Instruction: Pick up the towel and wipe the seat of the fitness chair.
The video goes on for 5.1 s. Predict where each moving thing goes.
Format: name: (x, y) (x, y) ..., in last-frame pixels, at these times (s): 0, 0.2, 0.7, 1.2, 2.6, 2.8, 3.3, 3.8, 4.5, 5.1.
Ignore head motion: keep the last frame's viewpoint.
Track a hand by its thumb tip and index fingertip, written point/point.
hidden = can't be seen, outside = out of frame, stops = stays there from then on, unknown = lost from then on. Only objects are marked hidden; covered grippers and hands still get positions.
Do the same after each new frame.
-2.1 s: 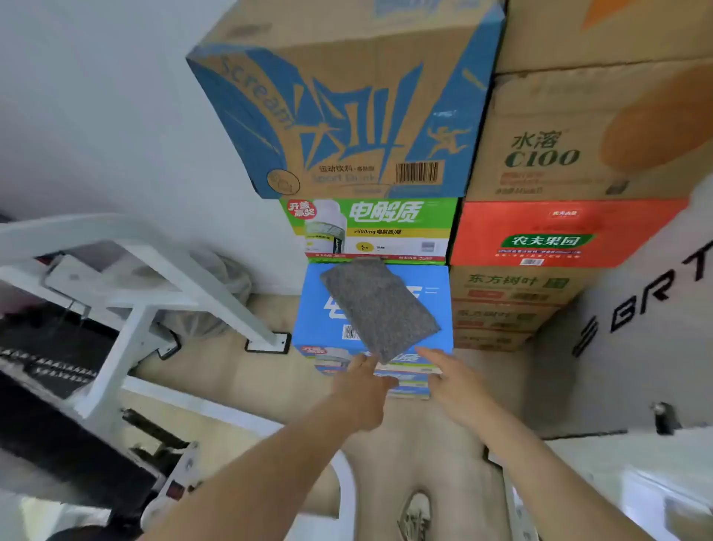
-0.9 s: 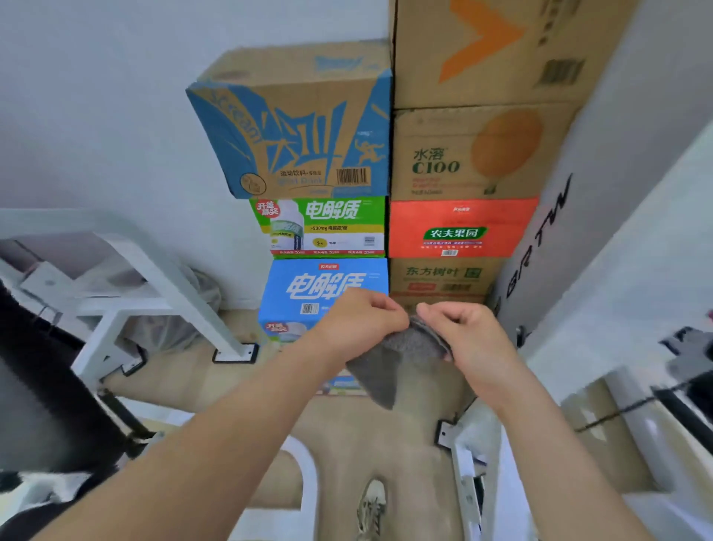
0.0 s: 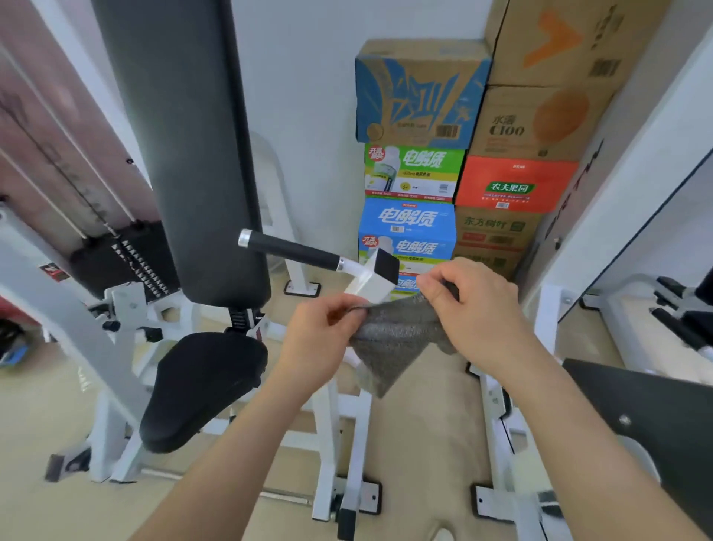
gray towel: (396, 338) (275, 402) outside (83, 400) (213, 343) (216, 342) (208, 359) (221, 357) (185, 385) (197, 352)
left hand: (357, 310)/(372, 305) (227, 375)/(248, 365) outside (25, 385)/(32, 380) (211, 334)/(217, 323) (213, 333)/(218, 321) (205, 365)/(214, 347) (218, 359)/(224, 344) (160, 396)/(158, 388) (168, 354)/(177, 367)
right hand: (419, 272)/(427, 298) (288, 324)/(294, 359) (80, 524)/(94, 516) (153, 366)/(150, 366) (213, 338)/(225, 325) (216, 336)/(227, 325) (206, 368)/(224, 353) (225, 363)/(236, 347) (158, 415)/(172, 394) (163, 364)/(172, 346)

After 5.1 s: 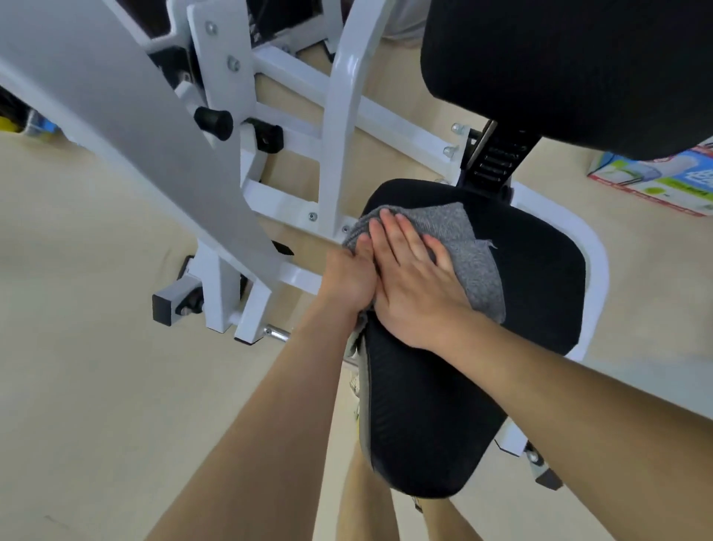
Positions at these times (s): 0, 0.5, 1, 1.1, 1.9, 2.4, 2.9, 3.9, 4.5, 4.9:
gray towel: (443, 245) (443, 257) (466, 211) (475, 203) (444, 205) (547, 246) (497, 286) (459, 419) (453, 459) (459, 487)
left hand: (366, 230)/(374, 255) (377, 234)/(373, 229) (384, 181)/(379, 202) (394, 167)/(387, 182) (432, 172)/(411, 194) (554, 230)/(550, 211) (544, 344)/(562, 298) (450, 451)/(440, 389) (444, 433)/(403, 415) (378, 491)/(401, 481)
right hand: (374, 269)/(378, 214) (380, 281)/(386, 230) (392, 211)/(396, 172) (401, 195)/(404, 160) (454, 194)/(457, 179) (570, 243)/(556, 246) (539, 354)/(538, 332) (464, 450)/(473, 405) (523, 466)/(531, 466) outside

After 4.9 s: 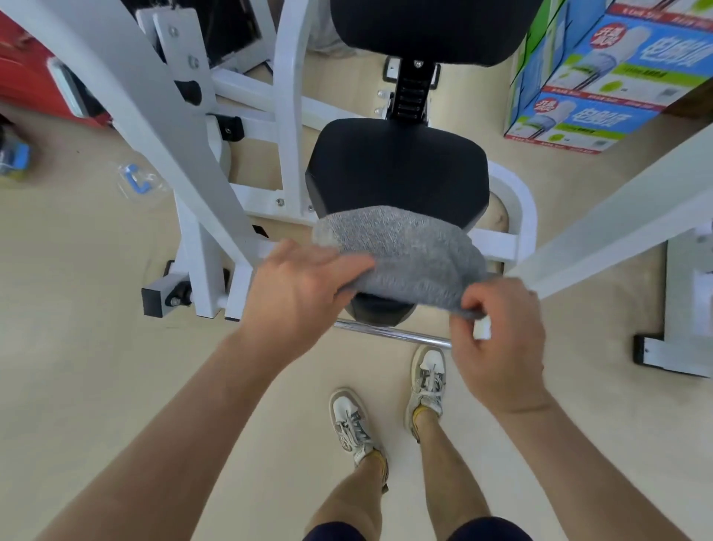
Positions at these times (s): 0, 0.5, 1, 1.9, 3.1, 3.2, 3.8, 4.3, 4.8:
gray towel: (401, 257) (374, 260) (385, 232) (387, 172) (389, 144) (390, 144) (369, 157) (382, 150) (379, 193)
left hand: (347, 273)/(362, 265) (369, 287)/(355, 276) (346, 229)/(363, 250) (325, 162)/(320, 191) (389, 101)/(381, 127) (393, 106)/(381, 129) (316, 127)/(323, 148) (330, 176)/(325, 184) (344, 246)/(342, 248)
right hand: (465, 307)/(465, 311) (382, 320)/(386, 266) (343, 299)/(350, 219) (318, 203)/(333, 139) (374, 134)/(391, 117) (377, 136)/(395, 119) (319, 120)/(343, 137) (343, 171)/(326, 149) (363, 244)/(340, 221)

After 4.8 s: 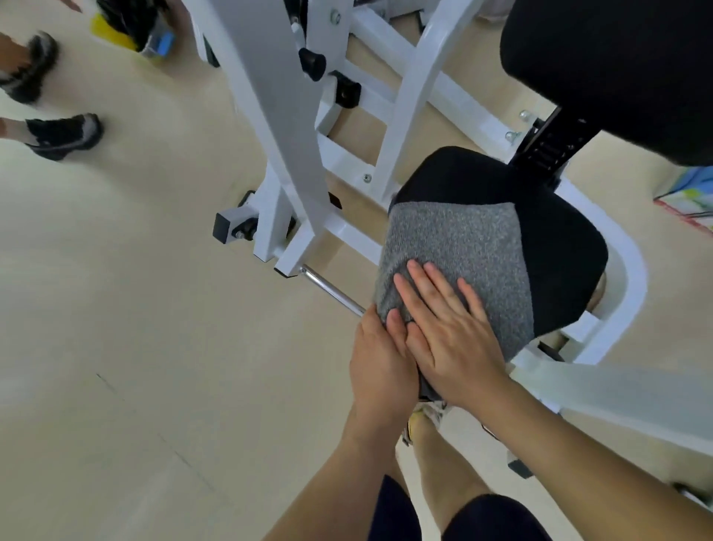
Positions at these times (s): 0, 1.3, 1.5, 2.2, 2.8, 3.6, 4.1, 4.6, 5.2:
gray towel: (455, 268) (498, 273) (515, 254) (519, 237) (524, 237) (528, 238) (545, 239) (547, 244) (523, 276)
left hand: (392, 309)/(391, 302) (535, 337)/(575, 286) (561, 333)/(595, 269) (601, 284)/(604, 212) (555, 189)/(531, 185) (551, 199)/(540, 186) (571, 200)/(555, 188) (618, 254)/(603, 244) (543, 318)/(564, 282)
right hand: (412, 317)/(402, 275) (579, 283)/(550, 290) (611, 264)/(577, 274) (607, 222)/(583, 236) (573, 195)/(594, 202) (568, 201)/(558, 212) (581, 203)/(562, 228) (598, 250)/(564, 250) (539, 331)/(511, 306)

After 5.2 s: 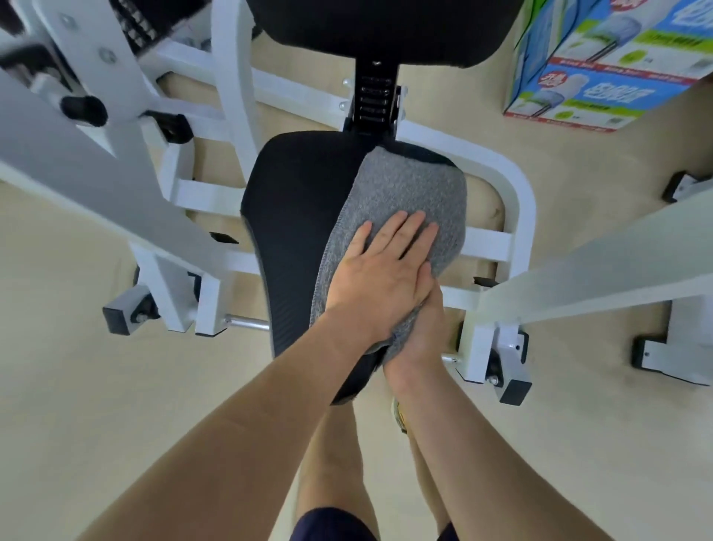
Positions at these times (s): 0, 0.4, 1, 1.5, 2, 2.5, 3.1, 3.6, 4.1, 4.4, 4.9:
gray towel: (392, 229) (361, 287) (328, 302) (321, 221) (315, 190) (309, 179) (327, 161) (323, 224) (305, 324) (314, 329) (332, 342)
left hand: (424, 259)/(429, 217) (358, 325)/(356, 269) (288, 308)/(293, 287) (254, 184)/(279, 204) (245, 196)/(258, 192) (255, 149)/(272, 168) (273, 125)/(292, 143) (276, 248)/(248, 212) (292, 374)/(268, 329) (291, 359)/(257, 311) (323, 377)/(278, 340)
right hand: (431, 273)/(397, 261) (377, 328)/(371, 311) (291, 335)/(304, 280) (261, 203)/(255, 166) (253, 196)/(240, 172) (257, 136)/(274, 145) (284, 120)/(298, 140) (288, 241)/(299, 197) (313, 361)/(372, 326) (339, 368)/(382, 328) (356, 370)/(347, 366)

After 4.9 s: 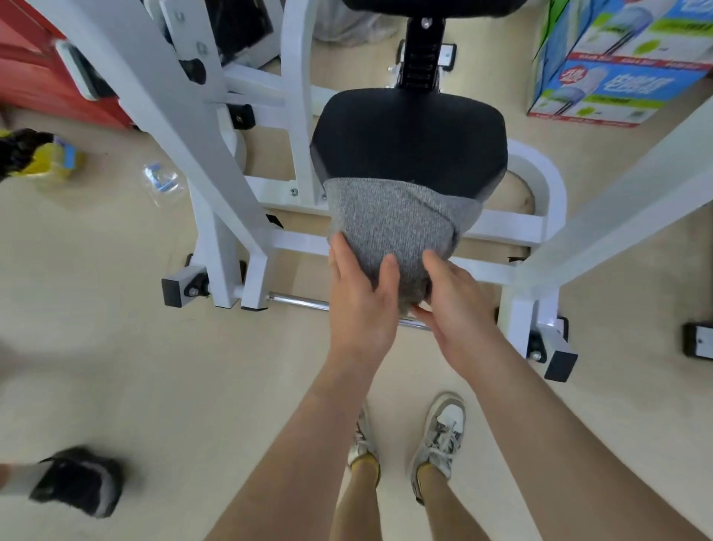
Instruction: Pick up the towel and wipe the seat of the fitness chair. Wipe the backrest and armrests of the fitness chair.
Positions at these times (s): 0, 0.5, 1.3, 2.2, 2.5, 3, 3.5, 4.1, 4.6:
gray towel: (399, 226) (419, 202) (448, 155) (423, 255) (468, 398) hidden hidden hidden hidden
left hand: (392, 255)/(349, 234) (421, 215)/(398, 176) (498, 125)/(493, 97) (416, 269)/(426, 278) (492, 332)/(474, 367) unknown
right hand: (423, 244)/(410, 258) (436, 202)/(414, 213) (507, 137)/(484, 144) (434, 274)/(410, 259) (530, 331)/(480, 333) unknown

